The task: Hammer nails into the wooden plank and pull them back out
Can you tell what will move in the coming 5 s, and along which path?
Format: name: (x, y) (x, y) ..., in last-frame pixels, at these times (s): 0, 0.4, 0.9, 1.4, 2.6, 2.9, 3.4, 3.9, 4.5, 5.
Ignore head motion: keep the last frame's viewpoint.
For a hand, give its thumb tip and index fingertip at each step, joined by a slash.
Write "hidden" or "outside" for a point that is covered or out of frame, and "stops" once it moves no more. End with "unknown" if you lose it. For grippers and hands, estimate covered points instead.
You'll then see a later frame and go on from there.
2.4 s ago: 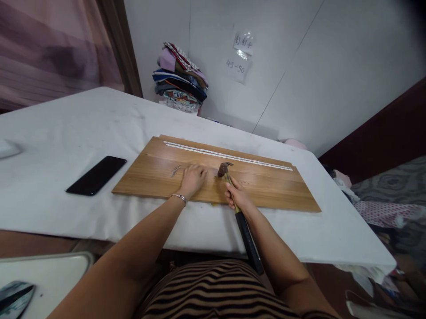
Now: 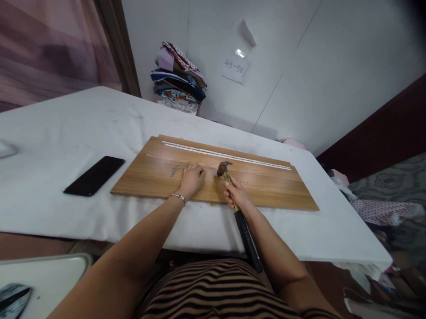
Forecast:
claw hammer with black grip: (238, 213) (238, 213) (238, 213) (238, 213) (238, 213) (238, 213) (238, 213) (238, 213) (229, 203) (183, 206)
left hand: (203, 173)/(204, 175) (202, 172)/(204, 174) (201, 173)/(205, 174) (203, 173)/(205, 174) (202, 173)/(204, 174) (201, 174)/(205, 174) (203, 173)/(205, 175) (203, 173)/(205, 176) (216, 163)/(217, 169) (212, 163)/(209, 169)
right hand: (222, 181)/(225, 174) (222, 181)/(224, 174) (222, 181)/(225, 174) (222, 181)/(225, 174) (223, 181)/(225, 174) (223, 181)/(224, 174) (222, 181)/(225, 174) (222, 181)/(224, 174) (223, 173)/(220, 164) (230, 180)/(228, 171)

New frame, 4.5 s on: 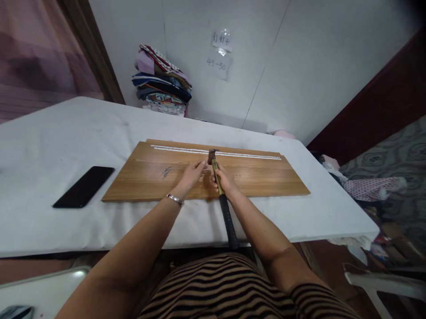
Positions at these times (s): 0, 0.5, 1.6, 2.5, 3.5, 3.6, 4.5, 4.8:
claw hammer with black grip: (223, 198) (177, 205) (189, 206) stops
left hand: (206, 161)/(208, 166) (202, 161)/(199, 167) (211, 168)/(207, 174) stops
right hand: (214, 169)/(211, 162) (221, 175)/(219, 167) (260, 170)/(260, 171) stops

